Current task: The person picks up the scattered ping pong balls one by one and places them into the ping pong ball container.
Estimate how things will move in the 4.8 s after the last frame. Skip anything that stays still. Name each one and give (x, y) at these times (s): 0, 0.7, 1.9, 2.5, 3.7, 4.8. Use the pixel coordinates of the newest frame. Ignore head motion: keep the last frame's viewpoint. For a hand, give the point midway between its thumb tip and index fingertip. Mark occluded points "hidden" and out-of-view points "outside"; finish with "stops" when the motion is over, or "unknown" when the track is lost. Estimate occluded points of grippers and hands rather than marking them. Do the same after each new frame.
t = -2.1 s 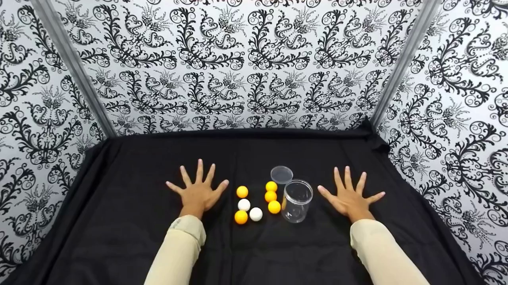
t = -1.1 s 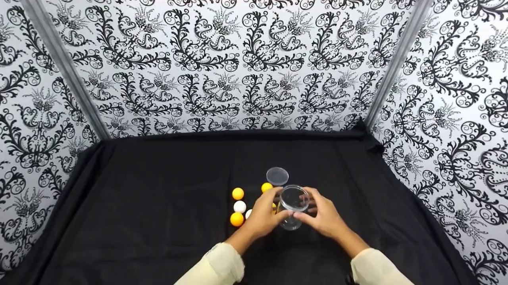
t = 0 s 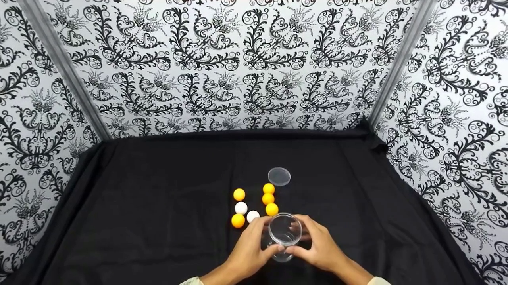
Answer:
orange ping pong ball: (238, 220) (240, 221) (245, 215) (268, 212) (287, 225) (287, 226)
left hand: (280, 235) (246, 222) (248, 218) (269, 214) (290, 229) (289, 229)

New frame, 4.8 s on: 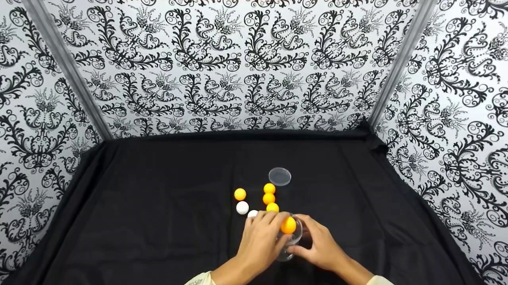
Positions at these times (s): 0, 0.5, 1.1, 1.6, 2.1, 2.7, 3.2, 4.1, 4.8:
orange ping pong ball: (288, 225) (283, 228) (280, 235) stops
white ping pong ball: (242, 207) (242, 207) (242, 207) (243, 207) (244, 207) (243, 208) (243, 208) (255, 208) (279, 217)
left hand: (290, 228) (291, 228) (285, 219) (263, 201) (249, 204) (247, 210) (246, 210) (260, 210) (283, 219)

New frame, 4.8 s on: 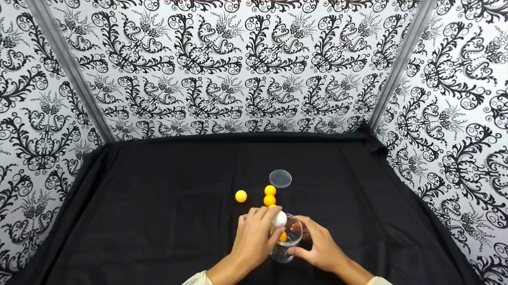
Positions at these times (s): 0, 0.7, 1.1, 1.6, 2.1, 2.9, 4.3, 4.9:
white ping pong ball: (279, 219) (289, 227) (289, 227) (289, 227) (289, 227) (287, 250) stops
left hand: (284, 220) (293, 229) (294, 230) (293, 229) (293, 229) (294, 230) (263, 217) (262, 218)

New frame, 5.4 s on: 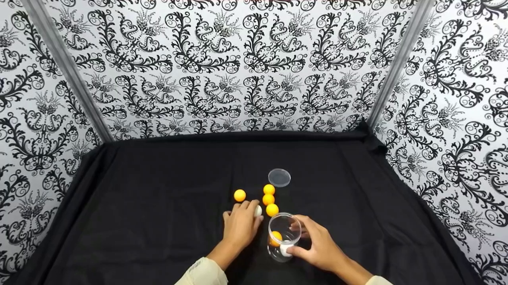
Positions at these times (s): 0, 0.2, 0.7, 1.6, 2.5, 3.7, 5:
white ping pong ball: (256, 211) (258, 207) (274, 207) (288, 223) (289, 224) hidden (276, 245)
left hand: (262, 212) (264, 208) (280, 208) (295, 226) (295, 225) (294, 226) (278, 207)

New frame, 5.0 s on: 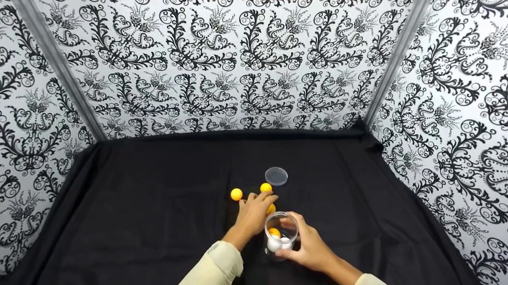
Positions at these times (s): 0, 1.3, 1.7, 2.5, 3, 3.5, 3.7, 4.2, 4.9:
orange ping pong ball: (270, 208) (267, 211) (263, 205) (283, 220) (284, 223) stops
left hand: (276, 206) (270, 211) (270, 206) (293, 222) (294, 227) stops

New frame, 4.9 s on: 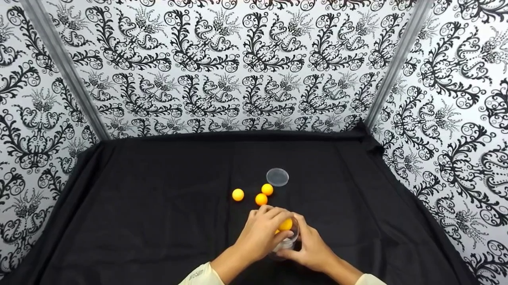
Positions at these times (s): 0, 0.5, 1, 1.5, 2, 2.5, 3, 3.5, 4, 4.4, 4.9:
left hand: (295, 227) (294, 227) (295, 227) (295, 227) (294, 227) (290, 219) (285, 200) (280, 189) (273, 191) stops

